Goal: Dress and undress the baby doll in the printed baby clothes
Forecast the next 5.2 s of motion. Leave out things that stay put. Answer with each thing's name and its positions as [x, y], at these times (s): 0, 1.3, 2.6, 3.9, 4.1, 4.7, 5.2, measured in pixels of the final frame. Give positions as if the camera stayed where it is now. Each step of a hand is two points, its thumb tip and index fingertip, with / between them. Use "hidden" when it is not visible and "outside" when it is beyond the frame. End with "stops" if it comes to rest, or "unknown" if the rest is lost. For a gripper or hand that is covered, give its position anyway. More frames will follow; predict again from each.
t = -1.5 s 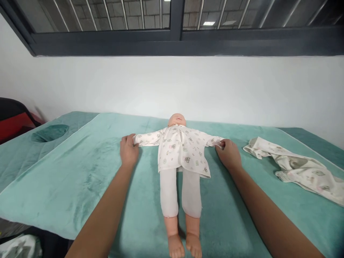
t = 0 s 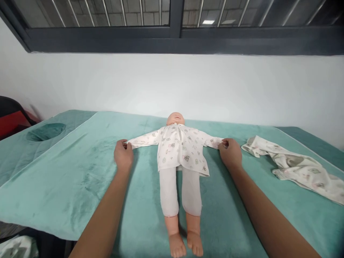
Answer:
printed baby pants: [293, 167] hidden [209, 254] hidden hidden hidden hidden
left hand: [129, 144]/[128, 141] [134, 154]/[139, 148] [198, 200]/[191, 192] [192, 197]/[179, 190] [146, 195]/[140, 193] [174, 176]/[178, 166] outside/[212, 252]

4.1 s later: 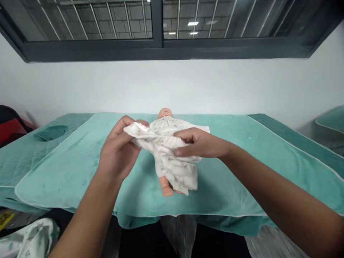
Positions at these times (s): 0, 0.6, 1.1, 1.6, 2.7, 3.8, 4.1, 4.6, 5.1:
printed baby pants: [172, 154] [166, 165] [178, 171] [182, 169] [166, 159] [163, 189] [170, 202] [178, 199] [175, 186]
baby doll: [166, 117] [166, 117] [166, 117] [166, 117] [166, 117] [166, 117] [166, 117] [170, 147] [170, 146]
left hand: [144, 129]/[141, 131] [157, 129]/[160, 128] [179, 153]/[176, 159] [187, 163]/[188, 166] [162, 132]/[163, 126] [163, 173]/[169, 166] [173, 186]/[178, 179] [180, 184]/[185, 179] [178, 161]/[179, 160]
right hand: [174, 152]/[179, 150] [170, 161]/[168, 160] [175, 118]/[173, 129] [178, 117]/[178, 128] [169, 134]/[159, 140] [174, 179]/[163, 172] [181, 192]/[175, 189] [189, 186]/[187, 186] [189, 171]/[186, 164]

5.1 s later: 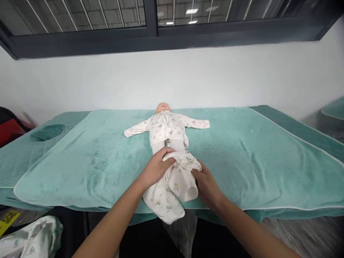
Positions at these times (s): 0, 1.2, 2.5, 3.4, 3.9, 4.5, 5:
printed baby pants: [173, 183] [166, 167] [159, 166] [166, 161] [171, 163] [166, 180] [165, 191]
left hand: [175, 157]/[177, 156] [169, 143]/[167, 146] [159, 135]/[162, 136] [157, 140]/[160, 138] [165, 152]/[167, 148] [151, 168]/[154, 163] [153, 190]/[155, 186]
right hand: [188, 167]/[184, 159] [187, 149]/[185, 148] [162, 157]/[159, 154] [159, 152]/[154, 151] [162, 142]/[158, 146] [159, 166]/[161, 165] [160, 176]/[165, 172]

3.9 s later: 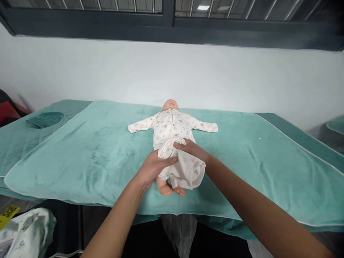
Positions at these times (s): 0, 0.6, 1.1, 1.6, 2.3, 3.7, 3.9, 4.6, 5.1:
printed baby pants: [180, 166] [172, 183] [168, 194] [166, 195] [168, 192] [163, 175] [165, 169] [165, 174] [165, 174]
baby doll: [173, 138] [172, 144] [171, 145] [170, 145] [171, 139] stops
left hand: [177, 155]/[177, 150] [161, 171]/[162, 165] [158, 193]/[159, 188] [159, 193]/[159, 189] [156, 190]/[160, 176] [153, 136]/[151, 146] [158, 130]/[154, 137] [154, 129]/[154, 134] [155, 142]/[156, 141]
right hand: [174, 144]/[168, 148] [167, 169]/[168, 167] [166, 179]/[171, 175] [165, 180]/[171, 176] [169, 186]/[169, 175] [166, 164]/[169, 160] [174, 149]/[173, 149] [188, 130]/[189, 133] [193, 145]/[194, 144]

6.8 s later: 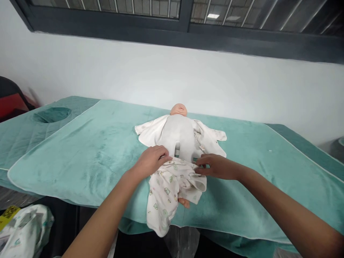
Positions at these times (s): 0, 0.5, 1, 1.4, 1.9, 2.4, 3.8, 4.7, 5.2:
printed baby pants: [172, 183] [173, 177] [173, 167] [174, 161] [175, 162] [175, 164] [177, 162] [176, 163] [177, 167]
left hand: [171, 157]/[166, 160] [168, 148]/[165, 151] [169, 125]/[165, 128] [167, 124]/[164, 127] [169, 123]/[164, 127] [165, 126]/[164, 131] [165, 129]/[166, 131] [166, 127]/[161, 130] [162, 142]/[160, 141]
right hand: [196, 171]/[203, 176] [196, 149]/[198, 153] [193, 130]/[194, 134] [189, 126]/[190, 130] [183, 121]/[186, 124] [191, 128]/[194, 135] [196, 136]/[201, 138] [196, 146]/[198, 147] [195, 149]/[199, 151]

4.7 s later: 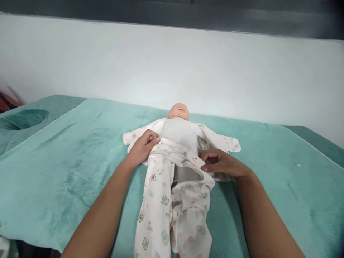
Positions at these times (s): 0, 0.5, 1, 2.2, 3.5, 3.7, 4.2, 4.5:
printed baby pants: [173, 192] [174, 198] [176, 196] [180, 193] [180, 183] [181, 182] [179, 177] [179, 177]
left hand: [160, 138]/[154, 142] [154, 161]/[152, 159] [158, 151]/[153, 150] [157, 142]/[154, 141] [163, 125]/[160, 128] [164, 128]/[163, 131] [166, 122]/[162, 125] [162, 124]/[165, 123]
right hand: [202, 169]/[204, 168] [200, 171]/[206, 173] [200, 160]/[195, 153] [199, 150]/[208, 159] [195, 127]/[195, 133] [192, 127]/[194, 134] [181, 121]/[182, 124] [181, 121]/[183, 121]

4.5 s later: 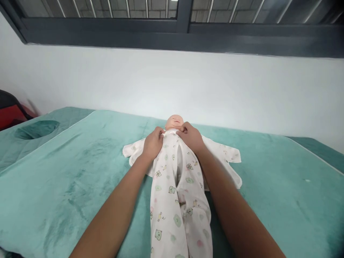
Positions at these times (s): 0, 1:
left hand: [162, 135]/[164, 134] [162, 158]/[167, 153]
right hand: [180, 132]/[182, 132] [195, 152]/[193, 151]

